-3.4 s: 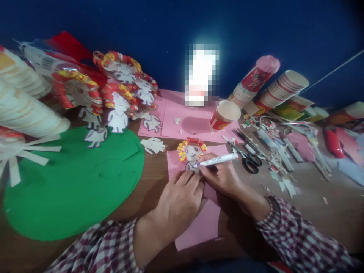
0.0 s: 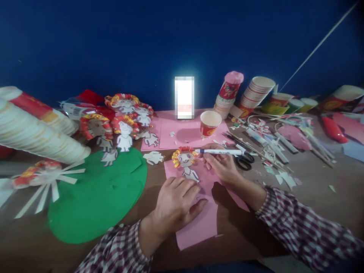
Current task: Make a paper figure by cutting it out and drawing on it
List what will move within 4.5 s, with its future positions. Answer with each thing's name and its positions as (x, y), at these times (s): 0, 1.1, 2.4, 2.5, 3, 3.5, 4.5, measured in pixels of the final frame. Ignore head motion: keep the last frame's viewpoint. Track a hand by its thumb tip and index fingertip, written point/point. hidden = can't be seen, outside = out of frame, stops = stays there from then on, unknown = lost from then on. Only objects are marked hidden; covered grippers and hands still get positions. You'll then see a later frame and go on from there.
white marker pen with purple tip: (221, 152) (205, 164) (201, 167) (202, 168) (202, 169) (203, 169) (205, 167)
paper figure with red and yellow mane: (186, 161) (186, 161) (189, 164) (189, 165) (189, 164) (189, 163) (145, 140)
left hand: (202, 199)/(201, 188) (177, 180)/(175, 180) (192, 185)/(187, 195) (186, 193)/(180, 204) (149, 169)/(142, 178) (183, 156)/(169, 143) (139, 135)/(133, 133)
right hand: (205, 154)/(204, 151) (209, 160)/(201, 148) (206, 163)/(196, 152) stops

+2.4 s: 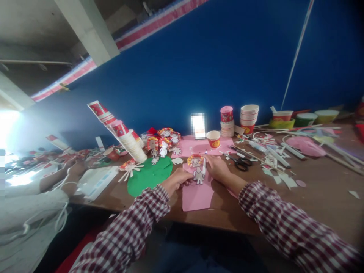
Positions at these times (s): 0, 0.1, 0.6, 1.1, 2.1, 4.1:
white marker pen with purple tip: (204, 165) (204, 165) (204, 166) (205, 165) (206, 164) (246, 154)
paper figure with red and yellow mane: (197, 163) (196, 163) (195, 162) (195, 161) (173, 149) (158, 153)
left hand: (197, 176)/(193, 181) (191, 178)/(187, 183) (173, 162)/(168, 166) (192, 157)/(186, 151) (170, 147)/(168, 147) (159, 154)/(158, 152)
right hand: (207, 161)/(201, 155) (206, 161)/(201, 155) (208, 162)/(201, 155) (208, 162)/(202, 155) (209, 162)/(201, 153) (245, 156)/(247, 152)

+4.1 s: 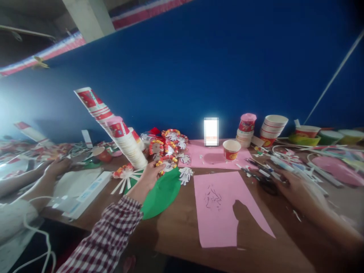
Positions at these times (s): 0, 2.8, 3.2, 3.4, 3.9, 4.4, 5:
paper figure with red and yellow mane: (169, 164) (177, 161) (175, 158) (177, 157) (202, 164) (211, 166) (194, 158)
right hand: (274, 176)/(273, 171) (190, 165)/(190, 166) (195, 161)/(195, 159) (199, 166)/(200, 166) (214, 178)/(216, 179) (219, 179)/(220, 180) (221, 180)/(218, 179)

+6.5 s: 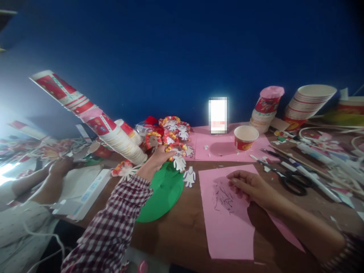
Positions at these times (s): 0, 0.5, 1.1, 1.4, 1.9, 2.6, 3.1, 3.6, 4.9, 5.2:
paper figure with red and yellow mane: (176, 154) (177, 150) (178, 154) (178, 156) (179, 158) (178, 156) (177, 155) (176, 154) (192, 154) (192, 154)
left hand: (178, 154)/(177, 148) (174, 151)/(173, 144) (179, 152)/(176, 149) (180, 157)/(178, 154) (181, 160)/(180, 153) (178, 159)/(177, 153) (175, 156)/(173, 152) (174, 157)/(172, 153) (186, 173)/(187, 171) (186, 175)/(189, 171)
right hand: (230, 179)/(228, 179) (230, 179)/(228, 179) (229, 180)/(227, 179) (227, 180)/(225, 180) (199, 173)/(200, 174) (192, 168)/(192, 169) (191, 170)/(189, 169) (190, 170)/(189, 170) (196, 149)/(196, 148) (195, 151)/(196, 148)

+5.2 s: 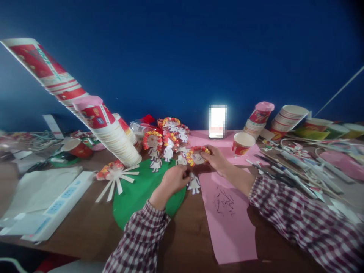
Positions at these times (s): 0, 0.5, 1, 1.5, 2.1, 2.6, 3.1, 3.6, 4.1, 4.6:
paper figure with red and yellow mane: (196, 156) (202, 152) (188, 154) (182, 155) stops
white paper body cutout: (194, 184) (191, 177) hidden hidden hidden hidden hidden hidden hidden hidden
left hand: (189, 178)/(190, 173) (186, 169)/(187, 166) (172, 156)/(174, 149) (174, 159)/(173, 153) (173, 159)/(173, 154) (171, 156)/(171, 151) (177, 160)/(177, 153) (175, 159)/(175, 153) (173, 156)/(172, 149) (196, 164)/(199, 157)
right hand: (200, 153)/(200, 151) (205, 147)/(205, 146) (192, 150)/(191, 148) (185, 150)/(184, 147) (183, 149)/(182, 146) (193, 151)/(192, 146) (189, 170)/(184, 169) (190, 171)/(186, 170) (229, 186)/(218, 181) (275, 181)/(265, 178)

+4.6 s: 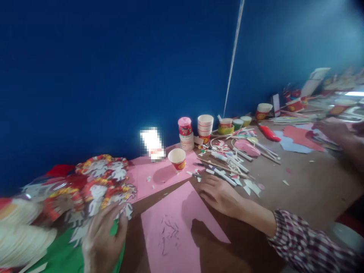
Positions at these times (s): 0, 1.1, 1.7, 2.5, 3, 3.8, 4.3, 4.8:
white marker pen with purple tip: (224, 177) (216, 174) (213, 172) (213, 169) (211, 164) (207, 170) stops
left hand: (124, 213)/(126, 204) (183, 217)/(189, 210) (207, 178)/(205, 178) (207, 173)/(205, 173) (195, 170)/(196, 169) (192, 171)/(189, 169) (193, 171)/(191, 169) (195, 174)/(194, 170)
right hand: (202, 192)/(196, 193) (223, 172)/(223, 175) (218, 175)/(220, 174) (217, 171)/(218, 171) (218, 166)/(211, 162) (214, 170)/(208, 168) stops

